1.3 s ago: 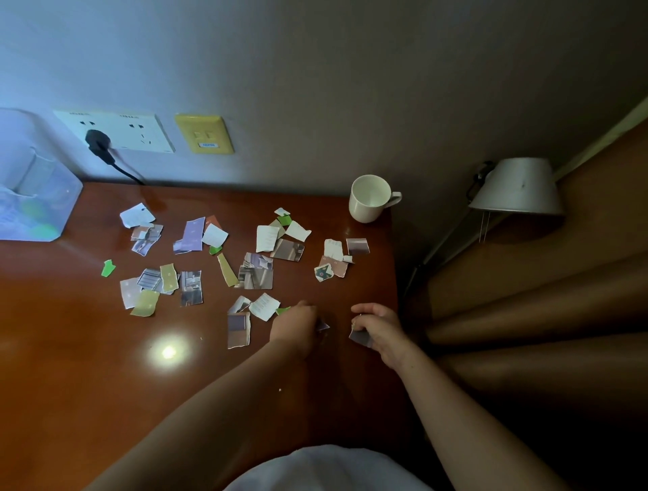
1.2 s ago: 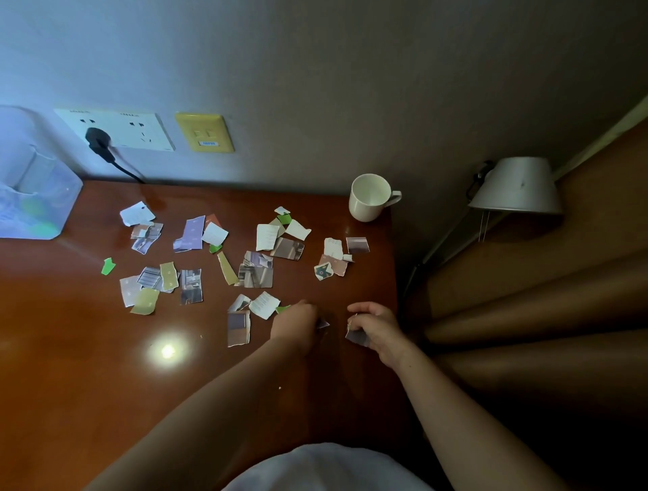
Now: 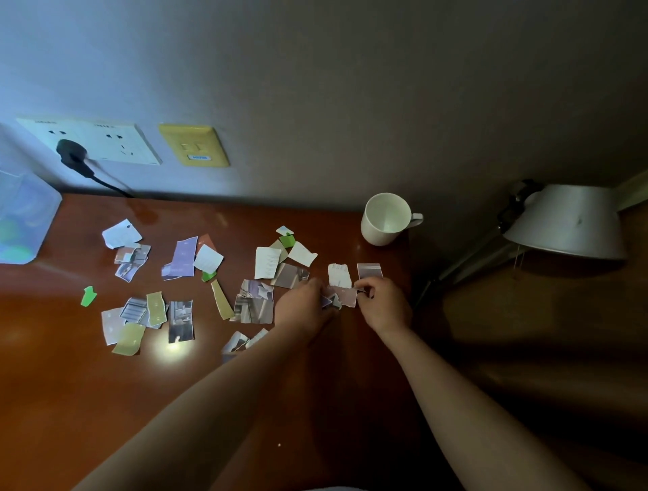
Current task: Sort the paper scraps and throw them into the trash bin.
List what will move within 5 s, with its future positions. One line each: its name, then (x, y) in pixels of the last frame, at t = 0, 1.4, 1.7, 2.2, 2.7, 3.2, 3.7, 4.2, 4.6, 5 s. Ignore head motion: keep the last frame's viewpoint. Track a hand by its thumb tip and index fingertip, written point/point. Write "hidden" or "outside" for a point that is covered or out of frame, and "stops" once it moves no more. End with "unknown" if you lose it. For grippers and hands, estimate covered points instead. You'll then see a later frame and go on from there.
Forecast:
bunch of paper scraps: (329, 300) (341, 281) (343, 286) (313, 327) (179, 422) outside outside outside outside outside
bunch of gray paper scraps: (362, 291) (368, 271) (366, 281) (356, 336) (244, 418) outside outside outside outside outside
left hand: (336, 305)/(325, 291) (346, 288)/(334, 263) (345, 285)/(338, 277) (316, 336)/(315, 335) (189, 426)/(176, 441) outside outside outside outside outside
right hand: (360, 292)/(354, 284) (360, 274)/(379, 263) (358, 286)/(364, 286) (345, 343)/(343, 327) (238, 432)/(237, 428) outside outside outside outside outside

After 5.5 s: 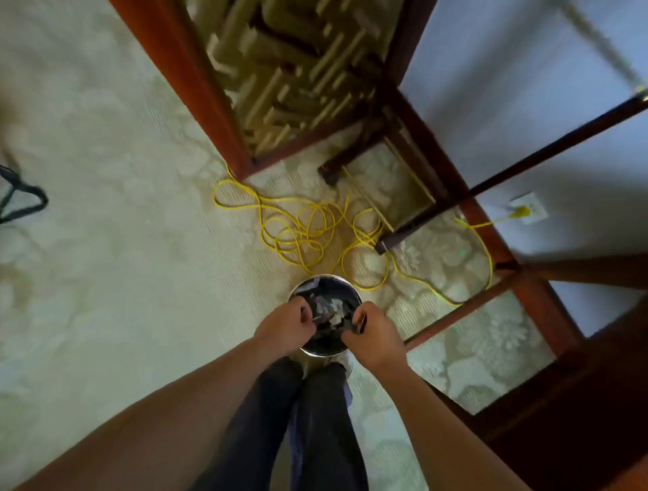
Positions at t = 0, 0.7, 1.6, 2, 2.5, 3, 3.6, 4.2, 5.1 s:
bunch of gray paper scraps: (360, 323) (333, 318) hidden hidden hidden hidden hidden hidden hidden
left hand: (312, 323)/(309, 320) (321, 321)/(315, 303) (351, 383)/(362, 346) outside outside unknown
right hand: (349, 334)/(357, 327) (325, 326)/(327, 313) (386, 394)/(404, 358) outside outside unknown

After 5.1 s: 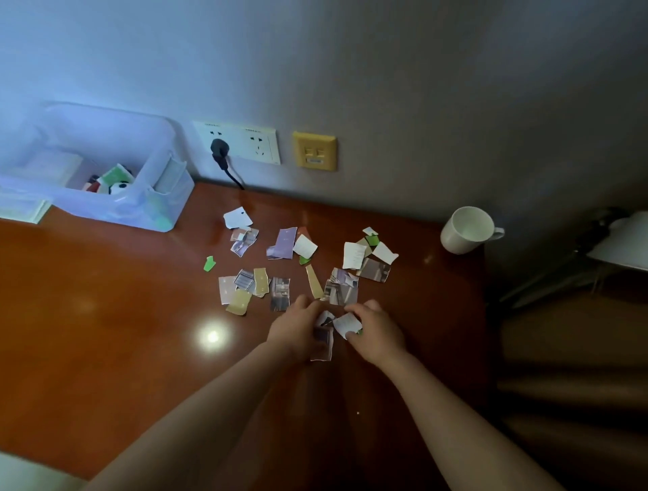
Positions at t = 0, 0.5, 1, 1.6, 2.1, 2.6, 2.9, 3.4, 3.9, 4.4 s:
bunch of printed paper scraps: (322, 341) (327, 330) (331, 286) (342, 292) (346, 295) (325, 287) (327, 306) (306, 286) (321, 291) (344, 249)
bunch of white and gray scraps: (347, 325) (348, 322) (374, 287) (373, 271) (369, 293) (381, 308) (369, 335) (363, 311) (364, 305) (388, 256)
left hand: (323, 343)/(327, 303) (327, 332)/(340, 309) (322, 276)/(328, 270) (344, 295)/(339, 265) (350, 294)/(349, 276) (326, 295)/(326, 289) (332, 307)/(335, 308) (315, 292)/(300, 285) (323, 285)/(314, 284) (342, 252)/(347, 245)
right hand: (348, 329)/(345, 305) (352, 314)/(345, 311) (367, 267)/(367, 275) (367, 273)/(374, 259) (371, 291)/(374, 285) (374, 314)/(367, 301) (359, 335)/(372, 327) (349, 317)/(353, 313) (354, 293)/(353, 289) (380, 256)/(380, 250)

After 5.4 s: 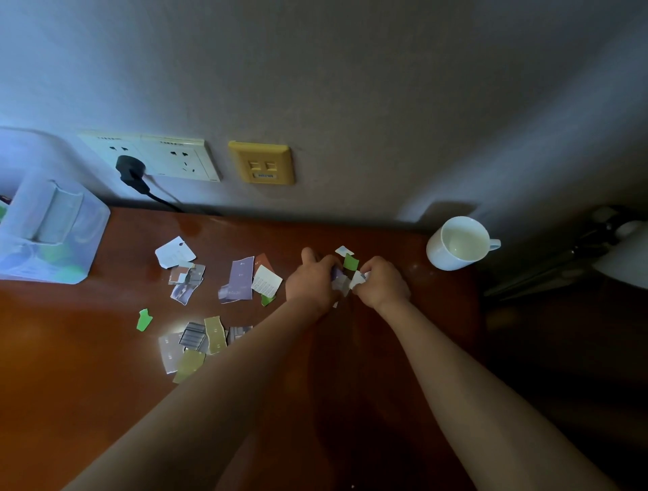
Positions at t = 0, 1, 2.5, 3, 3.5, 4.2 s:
bunch of printed paper scraps: (338, 279) (328, 273) (295, 257) (294, 277) (210, 382) outside
bunch of white and gray scraps: (359, 278) (357, 263) (330, 278) (335, 305) (281, 377) outside
left hand: (340, 290)/(337, 264) (322, 259)/(328, 256) (305, 254)/(295, 258) (304, 274)/(294, 279) (224, 372)/(215, 381) outside
right hand: (355, 284)/(362, 270) (350, 257)/(363, 258) (323, 276)/(323, 268) (324, 297)/(332, 302) (276, 383)/(260, 381) outside

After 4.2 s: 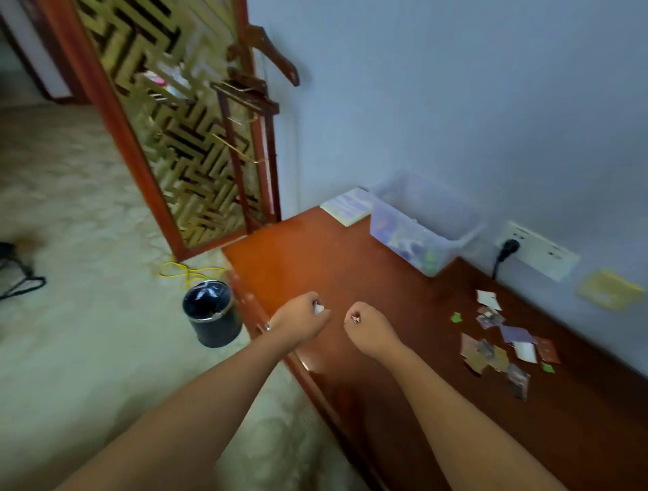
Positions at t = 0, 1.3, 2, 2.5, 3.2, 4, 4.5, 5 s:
bunch of printed paper scraps: (318, 307) (134, 221) (201, 287) (192, 276) hidden hidden hidden hidden
bunch of white and gray scraps: (355, 318) (169, 220) (212, 287) (202, 275) hidden hidden hidden hidden
left hand: (329, 308)/(319, 313) (140, 219)/(137, 222) (206, 288)/(200, 288) (192, 277)/(196, 274) (195, 202)/(201, 200) (294, 257)/(306, 256) (356, 312)/(371, 312) (457, 343)/(471, 343)
right hand: (350, 323)/(347, 328) (165, 222)/(165, 224) (209, 293)/(209, 288) (201, 277)/(201, 276) (201, 205)/(212, 202) (302, 272)/(316, 265) (369, 342)/(390, 337) (480, 381)/(498, 376)

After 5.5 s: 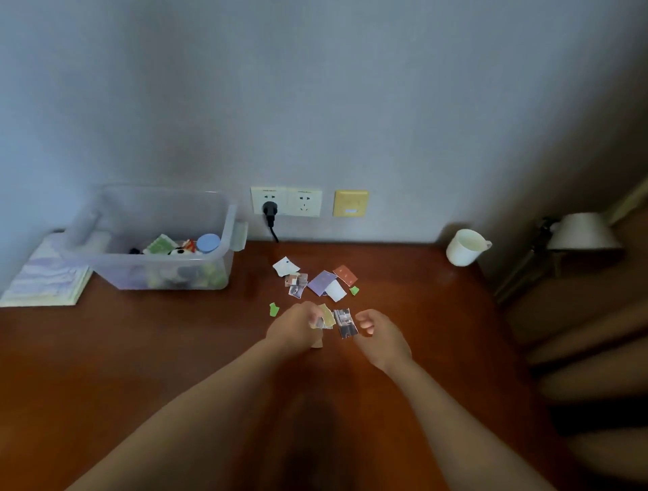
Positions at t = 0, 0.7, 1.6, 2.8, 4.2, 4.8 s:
dark printed paper scrap: (345, 323) (344, 316) (340, 316) (328, 318) (319, 306) (310, 293)
bunch of striped and lilac scraps: (313, 316) (318, 312) (317, 321) (273, 305) (295, 319) (272, 308)
left hand: (316, 330)/(318, 317) (327, 311)/(322, 301) (321, 316)/(313, 299) (279, 301)/(283, 308) (295, 318)/(294, 314) (275, 309)/(264, 302)
right hand: (354, 331)/(355, 316) (344, 324)/(345, 305) (340, 324)/(343, 305) (319, 302)/(320, 310) (310, 318)/(315, 311) (309, 302)/(297, 301)

